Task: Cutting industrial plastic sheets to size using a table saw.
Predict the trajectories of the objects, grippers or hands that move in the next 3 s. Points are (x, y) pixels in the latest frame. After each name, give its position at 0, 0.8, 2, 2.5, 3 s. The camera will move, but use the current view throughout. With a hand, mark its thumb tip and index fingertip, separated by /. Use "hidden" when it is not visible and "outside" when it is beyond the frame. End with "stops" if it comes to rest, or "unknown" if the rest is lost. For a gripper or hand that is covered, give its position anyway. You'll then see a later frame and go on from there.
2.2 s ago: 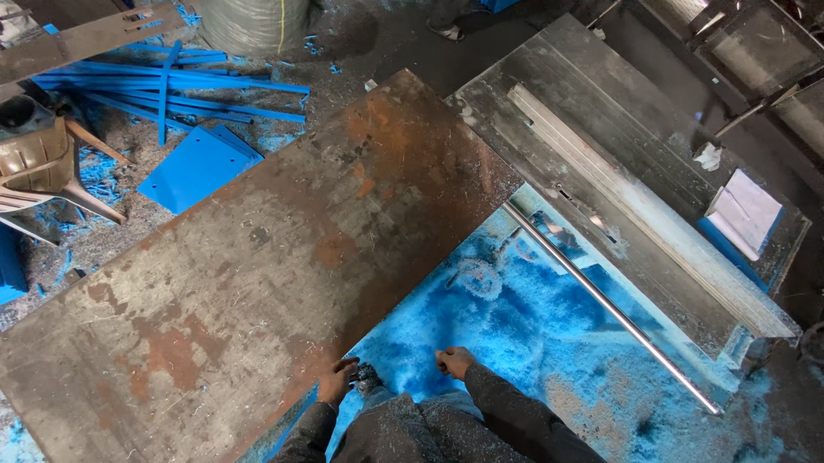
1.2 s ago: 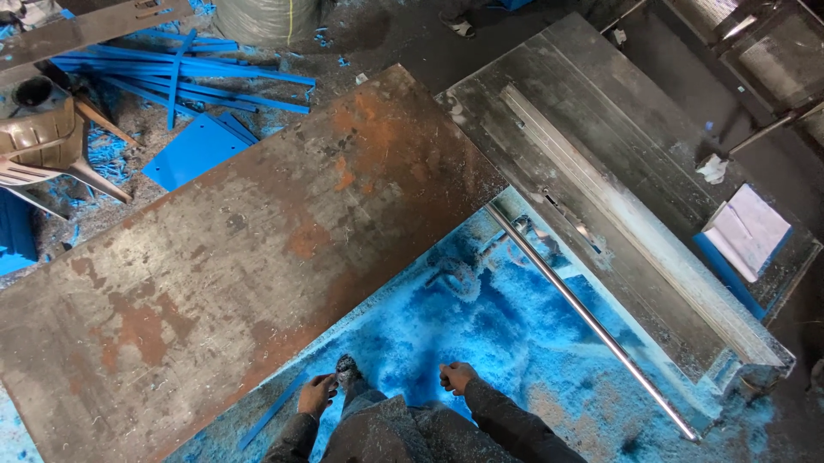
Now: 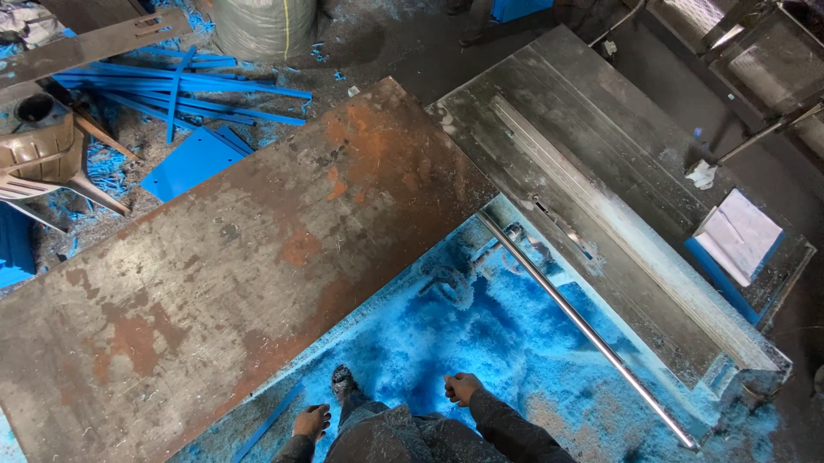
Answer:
left hand: (332, 397)/(334, 400) (330, 393)/(331, 395) (272, 407)/(277, 406) (263, 403)/(278, 395) (273, 398)/(284, 394)
right hand: (444, 376)/(444, 385) (442, 371)/(443, 381) (427, 381)/(431, 392) (422, 379)/(426, 391) (422, 390)/(426, 401)

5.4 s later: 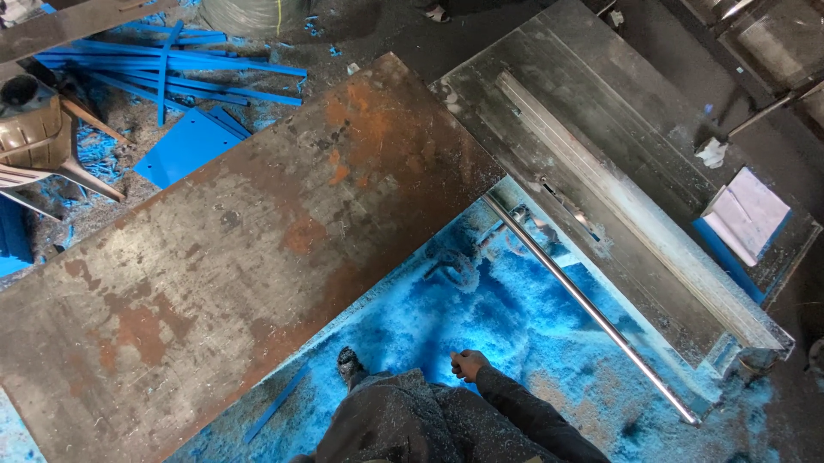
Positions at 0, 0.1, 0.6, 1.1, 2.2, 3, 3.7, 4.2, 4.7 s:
right hand: (450, 354)/(452, 364) (450, 355)/(451, 366) (437, 355)/(437, 365) (431, 366)/(431, 376) (421, 352)/(426, 364) (414, 347)/(421, 357) stops

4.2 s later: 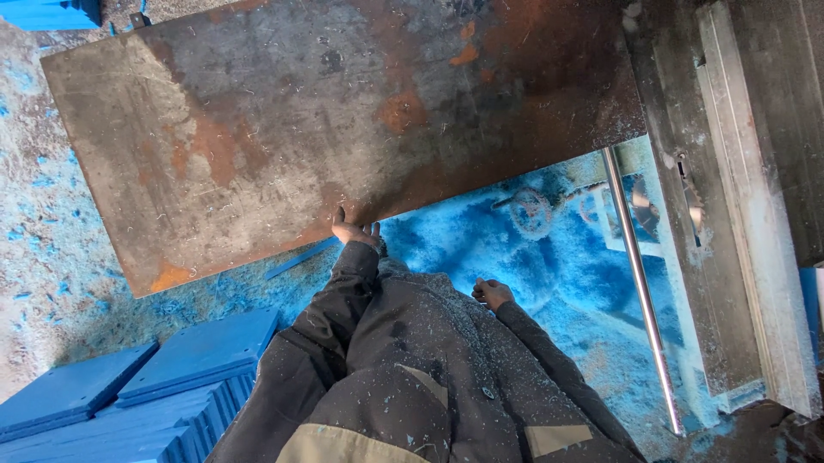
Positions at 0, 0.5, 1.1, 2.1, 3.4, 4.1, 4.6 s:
large blue plastic sheet: hidden (307, 67) (307, 67) (307, 67) (307, 67) (498, 152) (536, 155)
rusty metal sliding table: (344, 116) (344, 116) (366, 166) (427, 269) (491, 259) (419, 338) (419, 338)
left hand: (336, 212)/(342, 210) (346, 218)/(357, 211) (348, 206)/(358, 199) (375, 247)/(381, 248) (384, 277)/(391, 290) (186, 217)/(154, 225) (195, 173)/(175, 173)
right hand: (476, 278)/(476, 286) (478, 276)/(478, 285) (477, 277)/(479, 282) (494, 277)/(492, 281) (504, 281)/(510, 287) (608, 252)/(640, 263) (654, 253)/(696, 262)

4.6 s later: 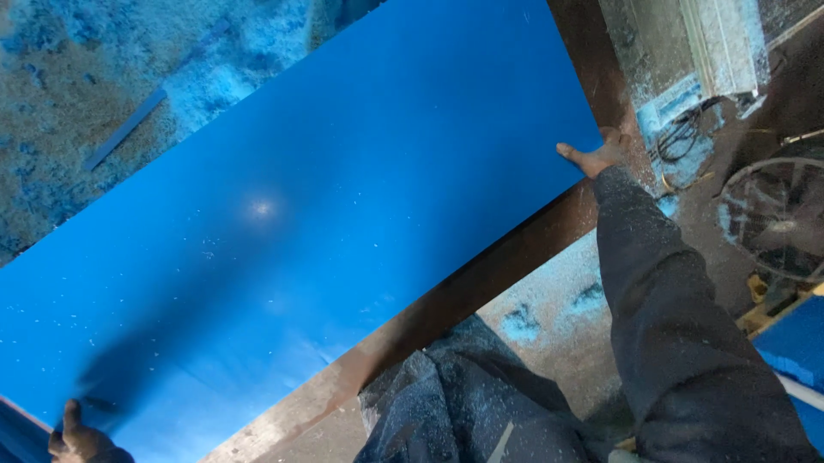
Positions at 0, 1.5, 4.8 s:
large blue plastic sheet: (315, 225) (420, 110) (462, 70)
left hand: (80, 397)/(63, 408) (317, 190)/(266, 200) unknown
right hand: (558, 147)/(604, 124) outside (662, 70)/(652, 100)

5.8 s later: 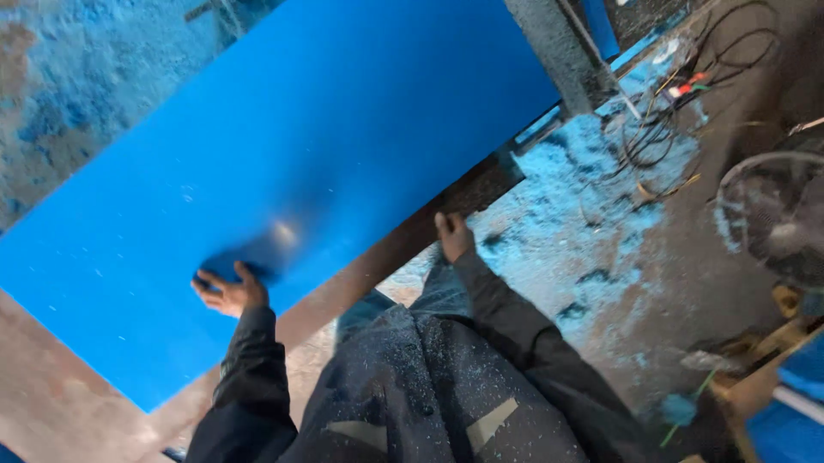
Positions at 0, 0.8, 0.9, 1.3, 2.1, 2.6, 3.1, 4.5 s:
large blue plastic sheet: (283, 174) (245, 203) stops
left hand: (236, 262)/(193, 272) (453, 183)/(434, 164) (478, 171)/(460, 151) (578, 123)/(566, 100) (634, 92)/(621, 44) (641, 85)/(621, 41) (655, 64)/(618, 44) (336, 320)/(337, 319)
right hand: (441, 222)/(453, 210) (569, 283)/(560, 291) (576, 270)/(566, 276) (660, 141)/(652, 144) outside outside outside (378, 219)/(386, 216)

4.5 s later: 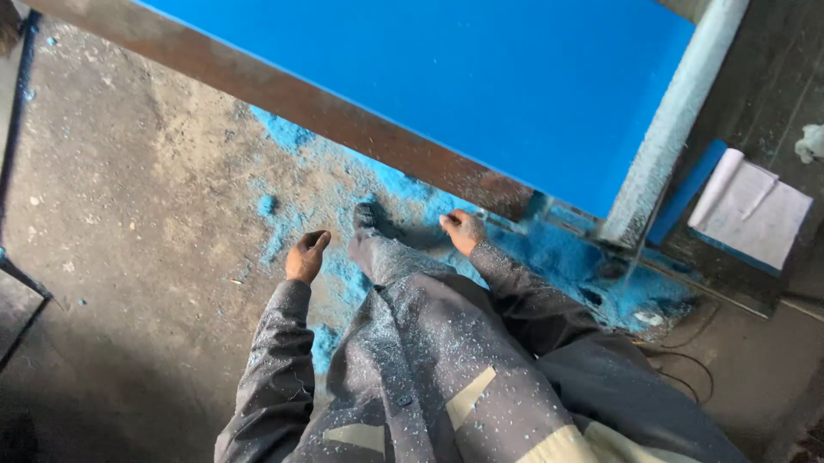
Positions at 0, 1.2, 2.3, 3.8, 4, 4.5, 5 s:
large blue plastic sheet: (476, 71) (416, 69) (427, 90) (494, 62) (496, 64) (487, 84) (486, 85)
blue plastic push stick: (686, 193) (686, 193) (686, 193) (734, 182) (745, 185) (670, 232) (650, 247)
rusty metal sliding table: (309, 105) (309, 105) (309, 105) (309, 105) (309, 105) (379, 130) (358, 126)
left hand: (327, 238)/(323, 236) outside outside (478, 173)/(506, 120) (479, 171)/(508, 120) (483, 168)/(514, 115) (473, 167)/(501, 108)
right hand: (440, 218)/(444, 222) outside (432, 159)/(457, 147) (659, 229)/(675, 236) (675, 232)/(683, 239) (595, 280)/(583, 287) (581, 286)/(571, 299)

